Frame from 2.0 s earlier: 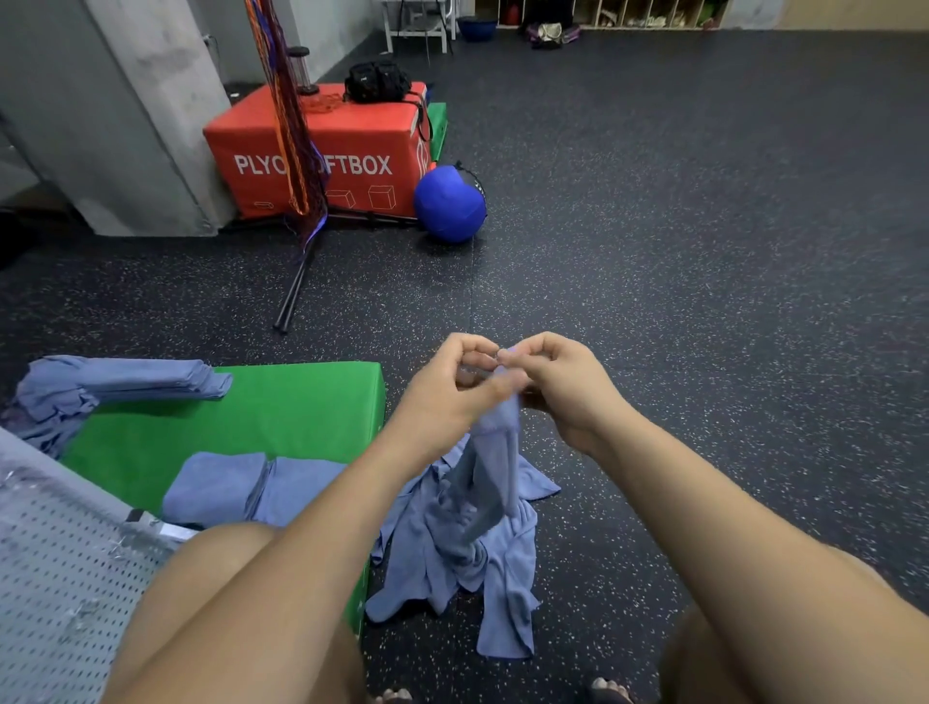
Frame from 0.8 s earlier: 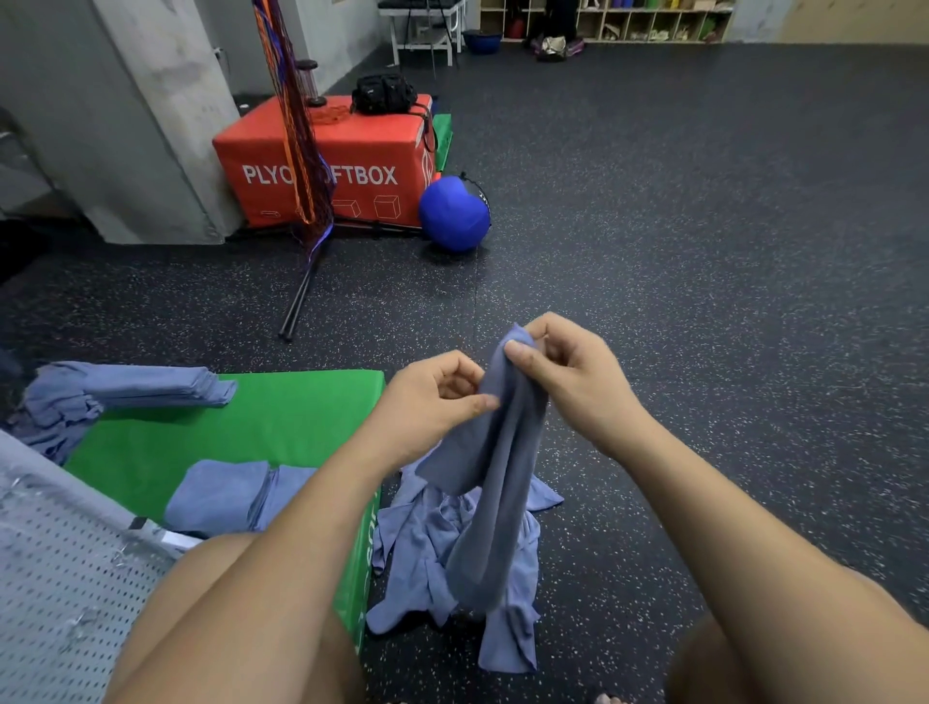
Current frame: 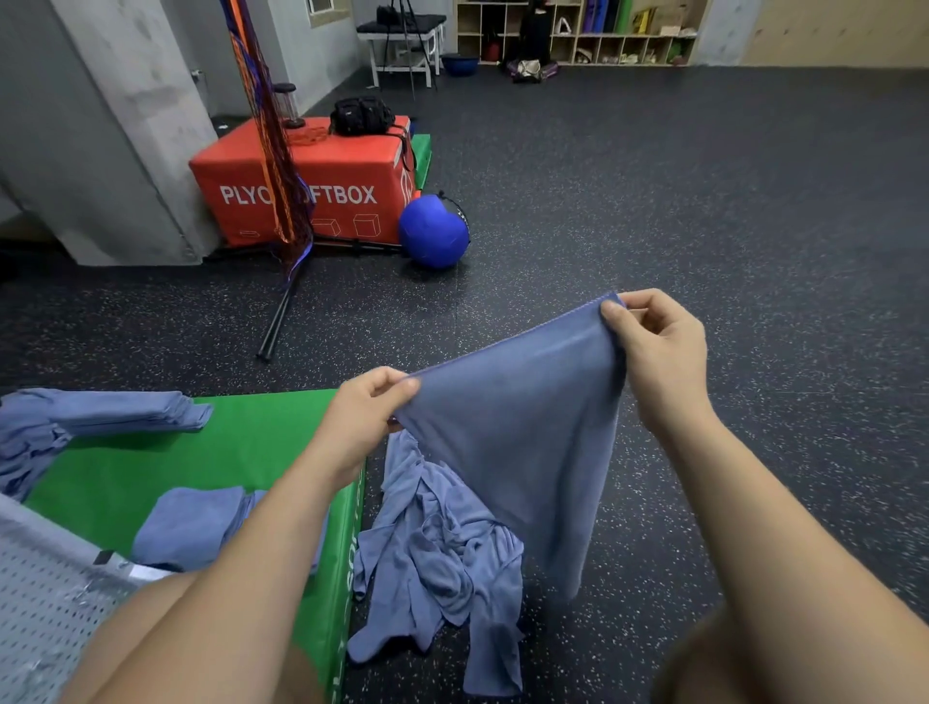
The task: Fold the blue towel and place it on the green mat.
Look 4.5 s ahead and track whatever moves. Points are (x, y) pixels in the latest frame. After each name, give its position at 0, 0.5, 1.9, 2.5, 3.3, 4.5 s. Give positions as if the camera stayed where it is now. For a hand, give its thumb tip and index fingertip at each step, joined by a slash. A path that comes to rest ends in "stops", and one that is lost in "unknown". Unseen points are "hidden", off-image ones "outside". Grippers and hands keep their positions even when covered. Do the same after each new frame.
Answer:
blue towel: (530, 421) (498, 420) (449, 489) (464, 467) (502, 443) (523, 435)
left hand: (416, 385)/(418, 393) (395, 357)/(390, 378) (436, 394)/(440, 364) (452, 395)/(431, 378) (492, 434)/(493, 426) (516, 448)/(506, 448)
right hand: (609, 303)/(607, 311) (612, 310)/(610, 321) (465, 409)/(431, 376) (462, 388)/(474, 387) (495, 352)/(507, 357) (521, 338)/(533, 341)

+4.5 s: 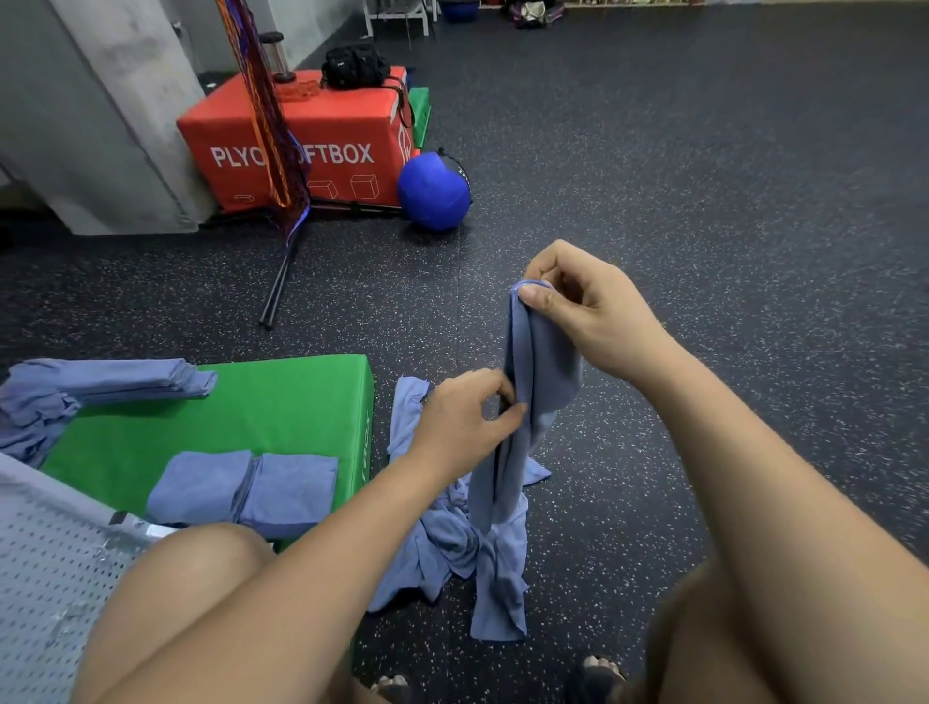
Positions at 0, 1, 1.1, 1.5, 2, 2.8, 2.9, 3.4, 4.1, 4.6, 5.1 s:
blue towel: (525, 392) (504, 392) (492, 409) (485, 438) (494, 398) (504, 375) (504, 404) (502, 470) (506, 440) (514, 417) (497, 452)
left hand: (519, 406)/(509, 405) (483, 395)/(468, 389) (480, 388)/(471, 381) (472, 399)/(473, 394) (491, 421)/(468, 418) (457, 412)/(447, 415) (461, 411)/(452, 414) (478, 414)/(468, 412) (471, 393)/(466, 383) (457, 407)/(459, 397) (456, 376)/(465, 370)
right hand: (524, 290)/(536, 293) (523, 307)/(519, 277) (501, 342)/(487, 305) (479, 395)/(488, 385) (524, 322)/(536, 322) (572, 308)/(582, 302) (542, 339)/(549, 310) (483, 425)/(489, 414) (488, 396)/(494, 380) (525, 345)/(538, 345) (463, 390)/(486, 375)

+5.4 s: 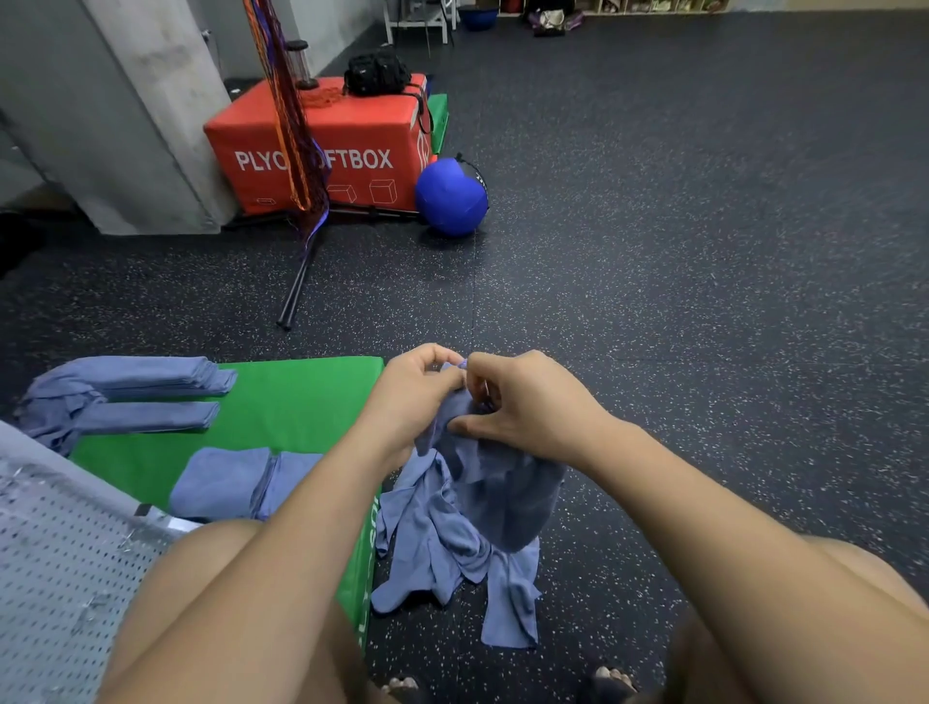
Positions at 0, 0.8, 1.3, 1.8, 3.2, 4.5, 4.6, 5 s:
blue towel: (505, 479) (516, 475) (505, 443) (496, 461) (488, 446) (534, 409) (528, 407) (517, 440)
left hand: (470, 379)/(469, 370) (475, 375)/(468, 355) (457, 358)/(446, 352) (465, 375)/(467, 353) (463, 361)/(464, 326) (457, 381)/(462, 360) (443, 363)/(451, 346) (505, 384)/(487, 367)
right hand: (453, 424)/(484, 397) (486, 367)/(510, 390) (481, 366)/(490, 372) (482, 365)/(471, 369) (478, 363)/(486, 358) (534, 309)/(537, 315) (540, 309)/(543, 315) (502, 338)/(505, 342)

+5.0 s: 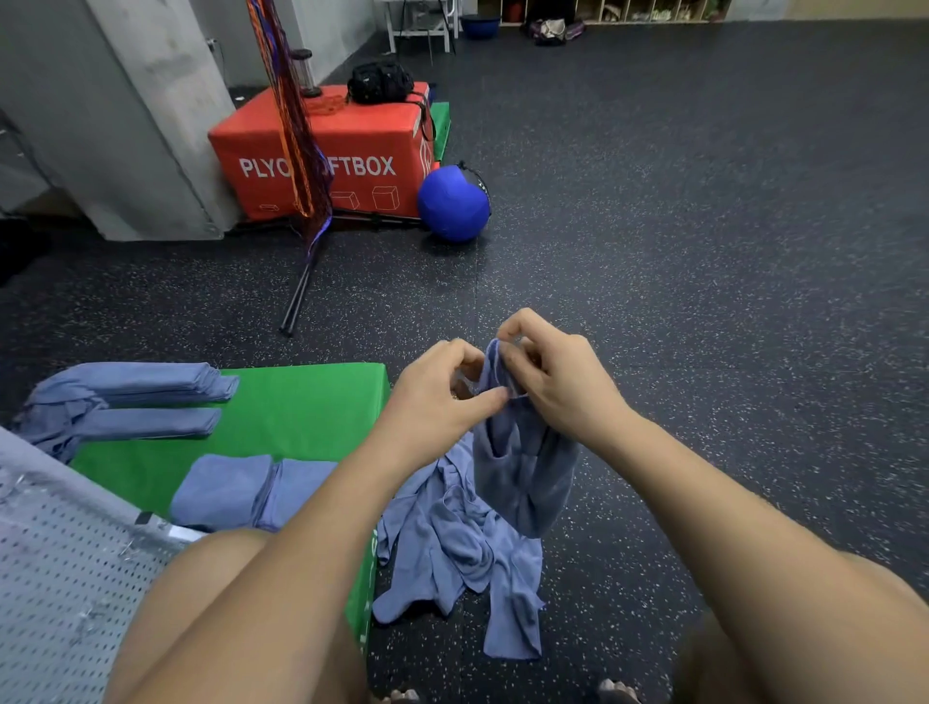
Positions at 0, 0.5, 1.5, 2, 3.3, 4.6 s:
blue towel: (523, 450) (512, 457) (516, 469) (488, 453) (511, 435) (471, 440)
left hand: (511, 393)/(492, 375) (485, 367)/(483, 371) (463, 372)/(455, 389) (482, 379)/(481, 386) (476, 394)/(470, 362) (484, 404)/(473, 355)
right hand: (507, 347)/(510, 351) (496, 352)/(502, 356) (520, 388)/(549, 398) (503, 382)/(499, 397) (516, 359)/(527, 355) (517, 404)/(499, 364)

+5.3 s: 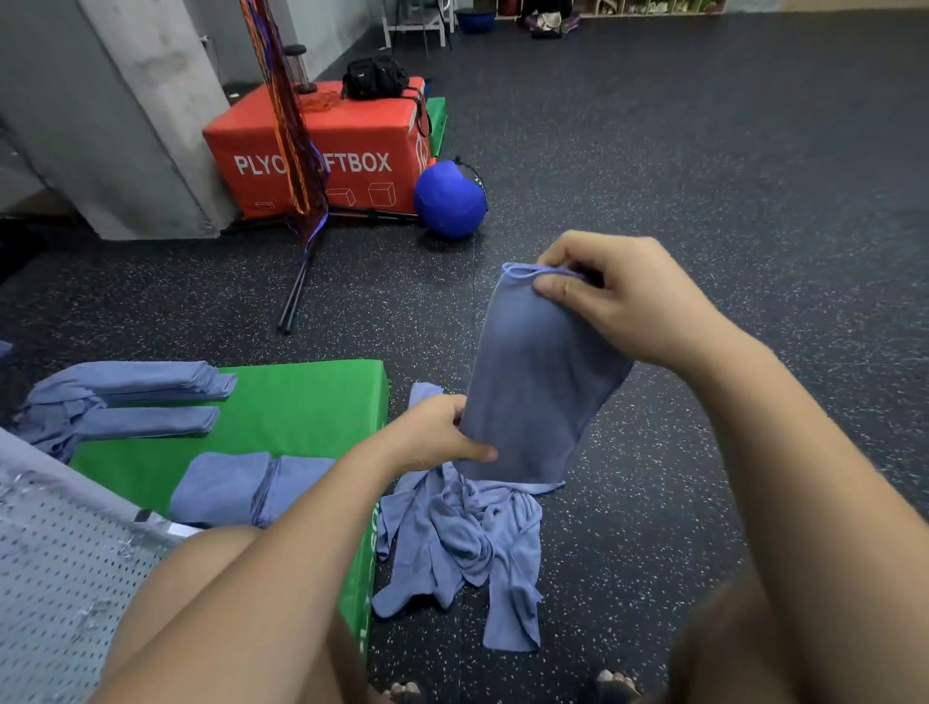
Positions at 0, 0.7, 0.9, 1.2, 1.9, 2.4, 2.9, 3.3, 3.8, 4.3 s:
blue towel: (537, 377) (531, 347) (512, 372) (490, 402) (419, 385) (392, 381) (297, 426) (282, 462) (287, 467) (313, 478)
left hand: (489, 457)/(496, 430) (436, 364)/(430, 362) (443, 357)/(441, 360) (477, 376)/(476, 369) (434, 344)/(439, 337) (379, 339)/(386, 332) (281, 419)/(277, 420) (281, 456)/(270, 446) (336, 466)/(337, 460) (413, 513)/(408, 494)
right hand: (543, 283)/(544, 282) (631, 259)/(637, 270) (578, 293)/(585, 302) (484, 347)/(500, 355) (470, 350)/(485, 297) (469, 395)/(455, 368) (337, 446)/(352, 438) (315, 486)/(331, 477) (376, 490)/(388, 485) (463, 522)/(464, 521)

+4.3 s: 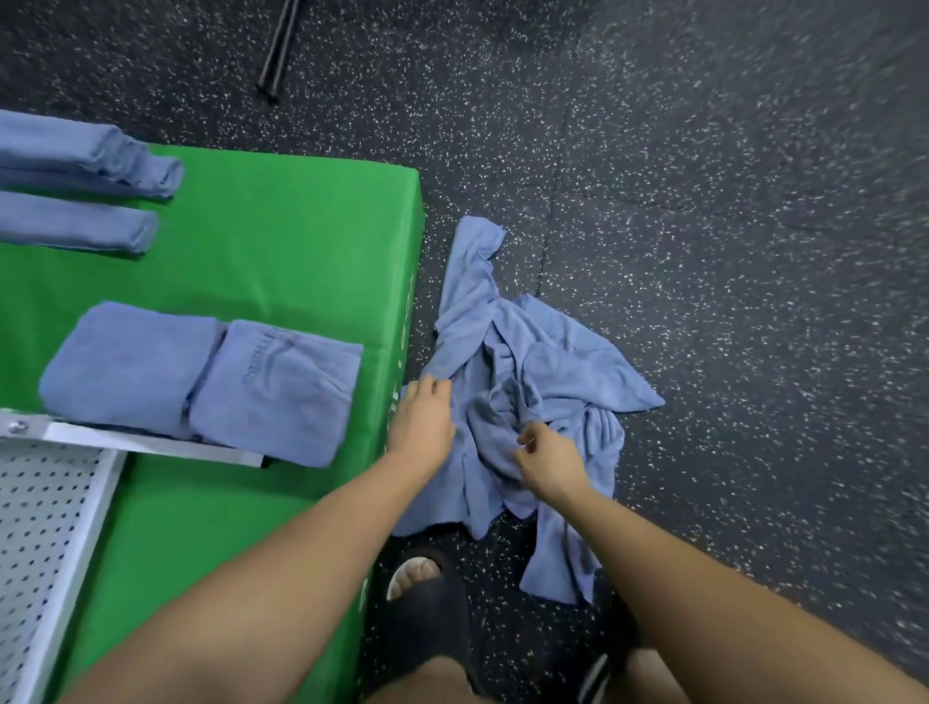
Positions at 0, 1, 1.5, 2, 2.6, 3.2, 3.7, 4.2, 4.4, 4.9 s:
blue towel: (462, 319) (459, 325) (826, 225) hidden hidden outside (827, 489) outside outside outside
left hand: (448, 422)/(444, 392) (499, 251)/(502, 249) (865, 18)/outside (731, 167)/(617, 160) unknown
right hand: (522, 451)/(522, 448) (501, 283)/(500, 248) unknown

